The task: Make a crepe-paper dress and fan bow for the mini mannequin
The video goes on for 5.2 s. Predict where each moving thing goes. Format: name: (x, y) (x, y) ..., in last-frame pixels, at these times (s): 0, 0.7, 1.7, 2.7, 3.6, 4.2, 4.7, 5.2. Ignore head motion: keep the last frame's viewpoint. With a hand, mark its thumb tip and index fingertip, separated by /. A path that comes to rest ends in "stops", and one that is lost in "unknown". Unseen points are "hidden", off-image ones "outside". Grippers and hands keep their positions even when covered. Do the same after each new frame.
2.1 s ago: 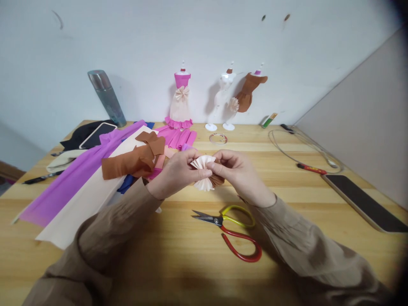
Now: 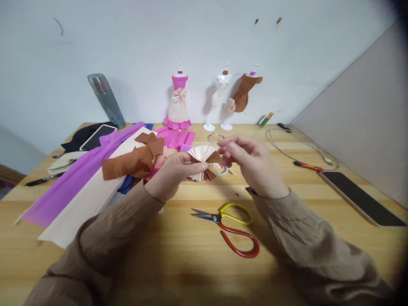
cream and brown pleated fan bow: (205, 163) (194, 201) (186, 157) (186, 161) (197, 179) (193, 191) (177, 164) (187, 170)
scissors with red and yellow handles: (226, 224) (225, 226) (231, 144) (217, 169) (220, 158) (212, 173) (218, 193) (202, 210)
left hand: (214, 166)/(214, 165) (204, 203)/(204, 206) (192, 161)/(195, 161) (190, 169)/(197, 166) (194, 188)/(203, 191) (196, 196)/(202, 205) (179, 164)/(180, 166) (187, 170)/(190, 172)
right hand: (224, 144)/(221, 148) (232, 228)/(214, 210) (234, 146)/(216, 138) (208, 182)/(198, 164) (203, 167)/(203, 156) (199, 189)/(196, 172) (210, 205)/(205, 194) (198, 196)/(190, 169)

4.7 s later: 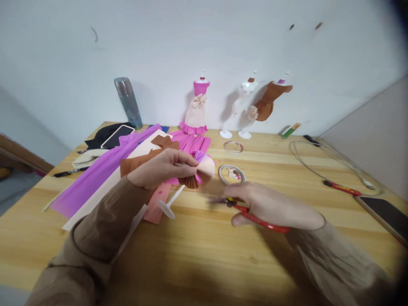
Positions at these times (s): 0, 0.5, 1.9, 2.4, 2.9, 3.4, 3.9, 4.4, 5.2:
cream and brown pleated fan bow: (199, 173) (208, 180) (213, 196) (214, 187) (215, 186) (216, 189) (219, 182) (216, 181) (222, 170)
scissors with red and yellow handles: (240, 207) (219, 223) stops
left hand: (202, 174)/(201, 175) (209, 180)/(211, 182) (217, 186)/(213, 185) (220, 185)/(218, 172) (220, 194)/(218, 195) (215, 196)/(215, 197) (226, 188)/(219, 188) (227, 193)/(223, 185) (185, 145)/(184, 148)
right hand: (229, 219)/(223, 206) (217, 208)/(209, 177) (222, 195)/(214, 187) (212, 196)/(218, 197) (214, 192)/(221, 195) (220, 184)/(218, 181) (220, 180)/(223, 183) (216, 184)/(219, 185) (225, 167)/(229, 172)

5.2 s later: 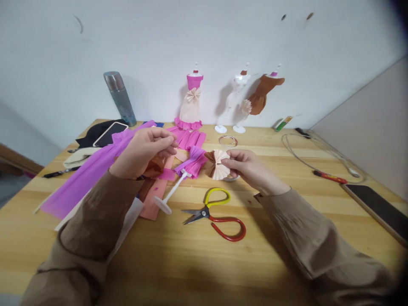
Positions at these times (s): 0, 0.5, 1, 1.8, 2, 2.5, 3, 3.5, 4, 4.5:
cream and brown pleated fan bow: (217, 164) (205, 162) (200, 179) (195, 177) (197, 177) (198, 158) (193, 159) stops
left hand: (178, 140)/(177, 143) (183, 151)/(181, 156) (193, 167)/(193, 160) (191, 178)/(195, 178) (194, 173)/(197, 173) (185, 158)/(187, 156) (184, 156)/(187, 156) (186, 156)/(187, 159) (187, 156)/(187, 159) (183, 155)/(186, 156)
right hand: (219, 160)/(223, 165) (208, 162)/(210, 165) (201, 177)/(205, 178) (202, 172)/(199, 170) (201, 175)/(204, 176) (206, 159)/(209, 163) (201, 160)/(207, 166) stops

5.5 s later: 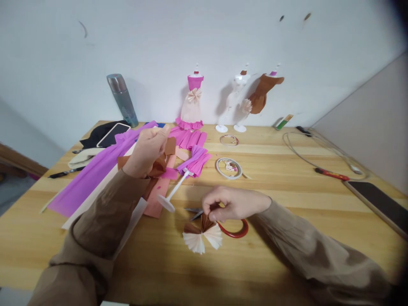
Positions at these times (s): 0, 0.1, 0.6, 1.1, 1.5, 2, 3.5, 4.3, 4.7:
cream and brown pleated fan bow: (202, 234) (200, 229) (189, 238) stops
scissors with red and yellow handles: (218, 218) (218, 218) (218, 218) (213, 218) (228, 215) (231, 213) (232, 214) (234, 209) (234, 209)
light pink crepe-paper strip: (182, 154) (182, 154) (182, 154) (182, 154) (182, 154) (182, 154) hidden (176, 123) (235, 148)
wide brown crepe-paper piece: (153, 168) (153, 168) (153, 168) (153, 168) (153, 168) hidden (128, 175) stops
left hand: (173, 128)/(158, 148) (173, 121)/(156, 148) (160, 115)/(162, 141) (167, 123)/(169, 142) (162, 126)/(165, 141) unknown
right hand: (209, 219)/(214, 219) (206, 217)/(212, 219) (204, 218)/(206, 221) (215, 218)/(214, 219) (230, 211)/(230, 216) (224, 203)/(229, 207) (221, 199)/(226, 203) (211, 175)/(209, 172) (230, 145)/(215, 140)

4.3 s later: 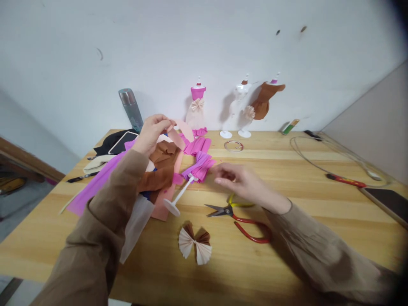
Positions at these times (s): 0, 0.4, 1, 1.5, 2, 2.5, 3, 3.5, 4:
light pink crepe-paper strip: (180, 132) (236, 155) (225, 158) (218, 161) (216, 176) (219, 177) (214, 178) (216, 162) (213, 151)
left hand: (173, 125)/(170, 128) (211, 162)/(203, 165) (208, 162)/(204, 168) (207, 164)/(195, 174) (212, 175)/(202, 183) (206, 174)/(200, 182) (204, 177)/(197, 184) (198, 164)/(187, 173) (187, 159)/(188, 155)
right hand: (215, 180)/(213, 178) (229, 152)/(217, 147) (236, 149)/(235, 142) (248, 145)/(242, 141) (217, 175)/(224, 183) (220, 171)/(230, 180) (221, 179)/(235, 188) (235, 162)/(242, 170) (252, 147)/(253, 150)

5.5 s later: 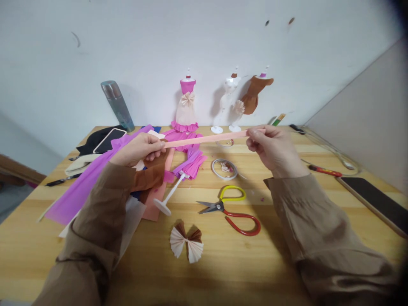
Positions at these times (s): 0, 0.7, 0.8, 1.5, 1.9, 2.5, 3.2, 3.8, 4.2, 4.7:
light pink crepe-paper strip: (207, 139) (218, 167) (217, 169) (229, 152) (220, 162) (208, 174) (209, 178) (211, 182) (209, 186) (203, 189)
left hand: (168, 146)/(164, 154) (212, 175)/(208, 183) (211, 176)/(206, 184) (221, 179)/(219, 186) (219, 179)/(217, 178) (209, 165)/(214, 185) (214, 180)/(216, 184) (214, 181)/(215, 183) (200, 166)/(218, 181) (207, 168)/(216, 181)
right hand: (246, 131)/(250, 136) (238, 146)/(241, 155) (244, 140)/(239, 150) (229, 148)/(233, 154) (224, 152)/(221, 157) (215, 160)/(211, 164) (213, 164)/(208, 167) (214, 161)/(207, 163) (212, 162)/(207, 164) (211, 167)/(203, 168)

